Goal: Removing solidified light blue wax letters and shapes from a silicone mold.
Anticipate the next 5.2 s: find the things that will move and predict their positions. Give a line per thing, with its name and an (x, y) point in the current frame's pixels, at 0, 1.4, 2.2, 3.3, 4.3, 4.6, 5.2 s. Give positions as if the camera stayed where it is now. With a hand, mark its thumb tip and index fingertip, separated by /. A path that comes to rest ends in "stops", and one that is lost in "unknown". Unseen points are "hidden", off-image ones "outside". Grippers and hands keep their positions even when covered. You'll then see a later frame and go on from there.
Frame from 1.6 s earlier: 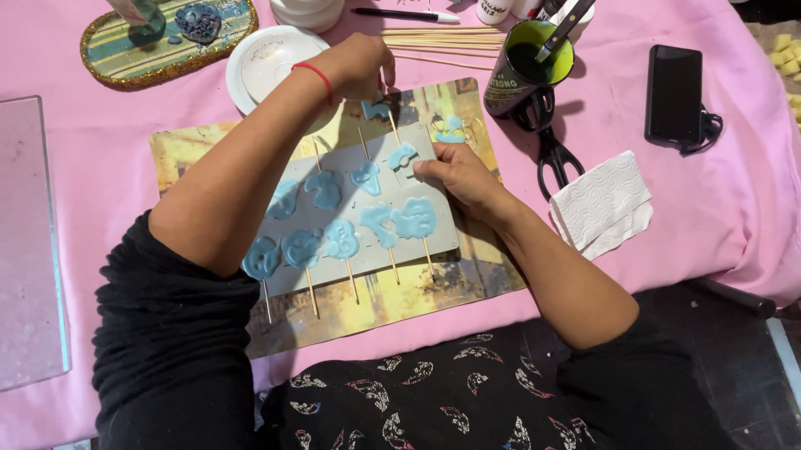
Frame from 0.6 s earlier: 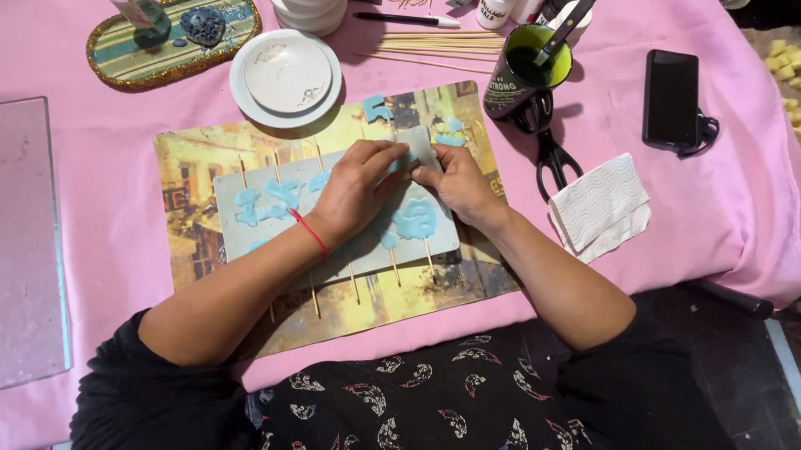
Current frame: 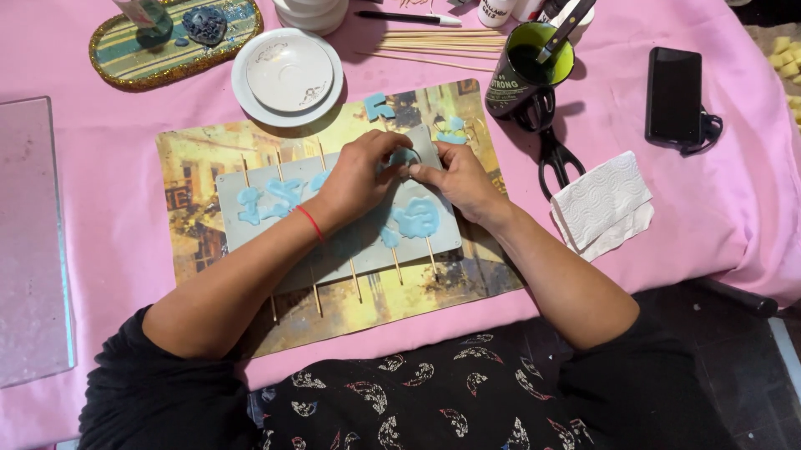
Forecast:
light blue wax piece on a stick: (403, 157) (406, 164) (392, 163) (364, 138) (369, 148) (372, 150) (361, 144)
left hand: (407, 169)/(409, 144) (410, 170)/(403, 160) (390, 175)/(375, 103) (361, 144)/(358, 125) (366, 155)/(363, 136) (370, 158)/(366, 138) (359, 151)/(355, 136)
right hand: (406, 171)/(406, 156) (413, 166)/(408, 160) (445, 158)/(434, 146) (425, 180)/(428, 179) (433, 177)/(440, 167) (445, 154)/(453, 145) (384, 161)/(385, 156)

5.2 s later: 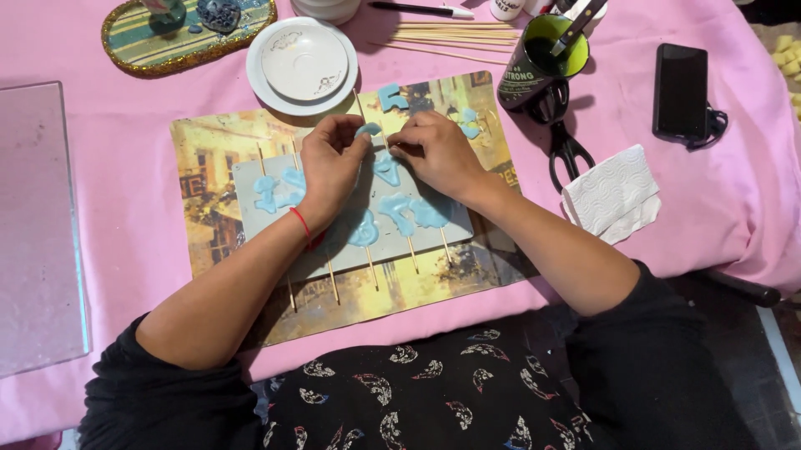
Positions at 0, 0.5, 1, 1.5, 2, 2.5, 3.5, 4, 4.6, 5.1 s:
light blue wax piece on a stick: (368, 130) (368, 130) (366, 128) (368, 128) (413, 121) (445, 115) (458, 111) stops
left hand: (366, 137)/(362, 122) (367, 137)/(361, 123) (365, 137)/(358, 122) (366, 136)/(360, 121) (410, 129)/(411, 112) (440, 133)/(445, 96) (453, 109)/(451, 110) stops
right hand: (392, 148)/(393, 144) (394, 142)/(401, 142) (379, 176)/(385, 169) (387, 160)/(394, 162) (457, 114)/(454, 107) (452, 117)/(451, 117) (461, 103)/(452, 113) (472, 112)/(466, 113) (473, 102)/(458, 116) (473, 103)/(468, 104)

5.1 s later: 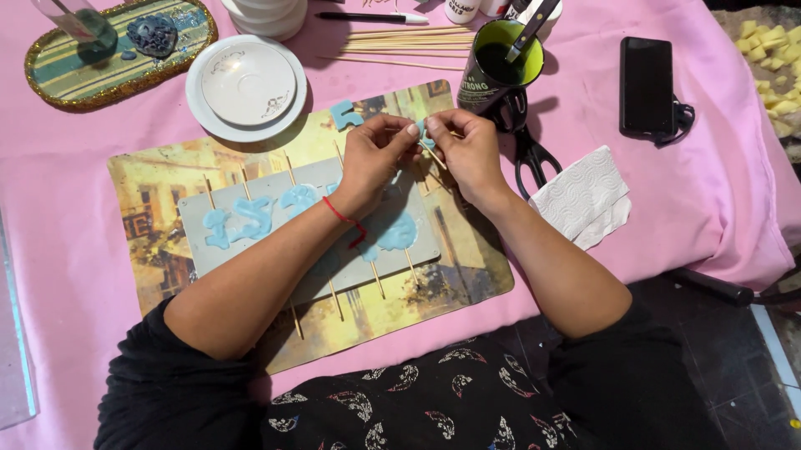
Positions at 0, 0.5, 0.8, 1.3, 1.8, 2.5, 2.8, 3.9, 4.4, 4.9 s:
left hand: (413, 127)/(413, 125) (416, 127)/(416, 128) (418, 127)/(417, 127) (414, 122)/(414, 120) (412, 122)/(413, 122) (409, 119)/(411, 114) (410, 121)/(407, 116) (408, 122)/(418, 128) (401, 119)/(410, 126) (395, 115)/(405, 132)
right hand: (431, 117)/(427, 119) (423, 119)/(418, 127) (430, 118)/(420, 133) (426, 125)/(424, 123) (414, 123)/(412, 131) (428, 113)/(419, 124) (427, 124)/(423, 139) (417, 140)/(417, 152) (416, 139)/(416, 151) (418, 125)/(416, 134)

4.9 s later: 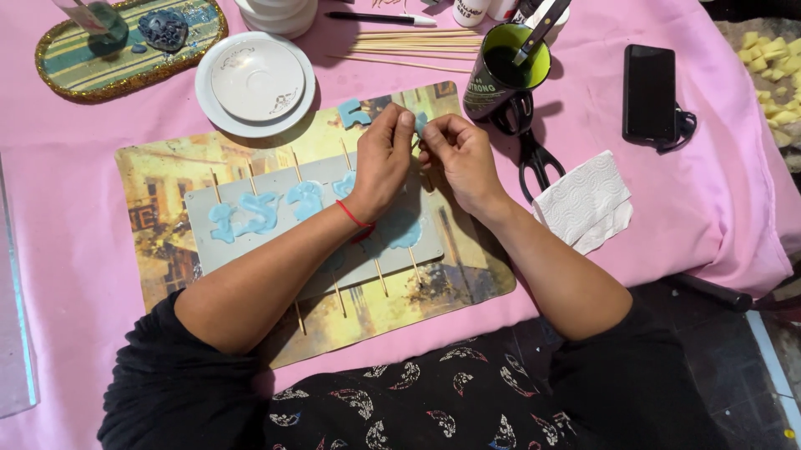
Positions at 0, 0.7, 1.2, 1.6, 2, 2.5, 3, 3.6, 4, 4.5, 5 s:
light blue wax piece on a stick: (422, 124) (428, 124) (432, 127) (434, 130) (434, 132) (432, 134) (435, 133) (434, 131) (438, 127) (433, 132) (431, 136)
left hand: (404, 114)/(413, 131) (407, 115)/(416, 130) (422, 127)/(427, 123) (421, 121)/(429, 115) (425, 130)/(427, 130) (427, 149)/(427, 163) (423, 137)/(423, 147) (423, 133)/(423, 148) (424, 130)/(425, 143) (423, 151)/(428, 138) (428, 135)/(427, 134)
right hand: (425, 125)/(423, 133) (434, 124)/(431, 129) (437, 125)/(436, 122) (437, 129)/(435, 127) (443, 124)/(436, 134) (436, 141)/(435, 152) (424, 148)/(429, 156) (424, 146)/(429, 152) (426, 138)/(427, 144) (425, 143)/(427, 146) (428, 145)/(438, 156)

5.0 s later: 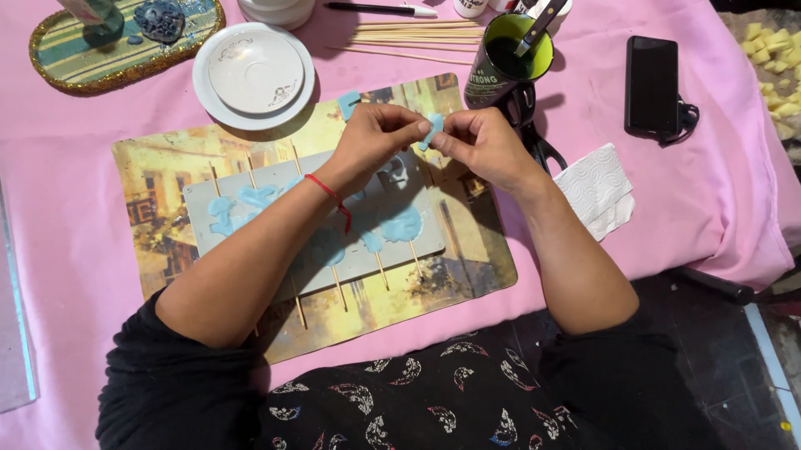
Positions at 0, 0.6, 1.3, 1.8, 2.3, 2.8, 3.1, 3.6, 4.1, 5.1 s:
right hand: (429, 137)/(439, 148) (429, 141)/(435, 141) (429, 145)/(435, 149) (435, 128)/(441, 135) (440, 121)/(440, 126) (439, 112)/(437, 122) (437, 118)/(435, 119) (432, 120)/(431, 121) (443, 112)/(442, 113) (428, 120)/(430, 124)

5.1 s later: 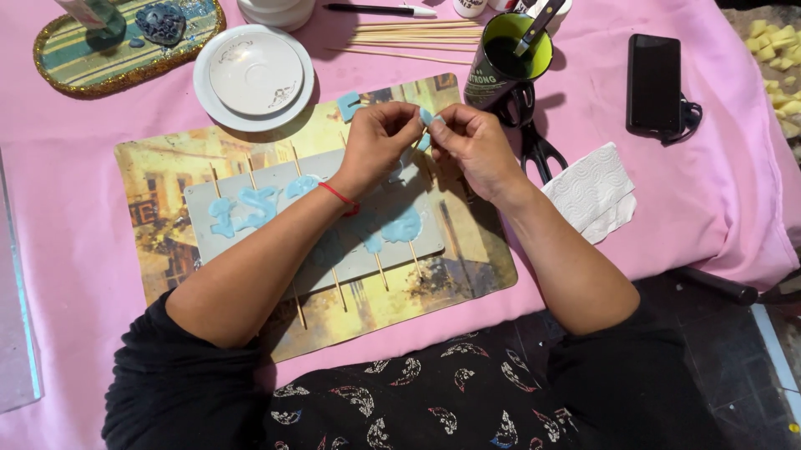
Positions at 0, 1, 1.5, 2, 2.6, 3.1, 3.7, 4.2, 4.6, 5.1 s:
gray silicone number mold: (313, 217) (313, 217) (313, 217) (304, 235) (299, 237) (293, 235) (295, 237) (295, 237) (299, 228) (303, 232)
light blue wax piece on a stick: (425, 117) (415, 124) (419, 124) (408, 168) (451, 109) (478, 98) (449, 112) (410, 169) (415, 152) (425, 140)
left hand: (424, 117)/(428, 115) (386, 96)/(388, 92) (374, 139)/(371, 137) (374, 248)/(363, 186) (395, 236)/(387, 173) (448, 231)/(442, 176) (420, 226)/(425, 213) (247, 200)/(205, 176) (229, 223)/(181, 200) (212, 230)/(167, 203)
right hand: (429, 122)/(430, 126) (422, 120)/(423, 123) (424, 120)/(426, 125) (400, 171)/(402, 171) (461, 106)/(463, 111) (490, 100)/(486, 106) (460, 112)/(458, 118) (414, 163)/(414, 171) (419, 147)/(420, 153) (427, 146)/(429, 143)

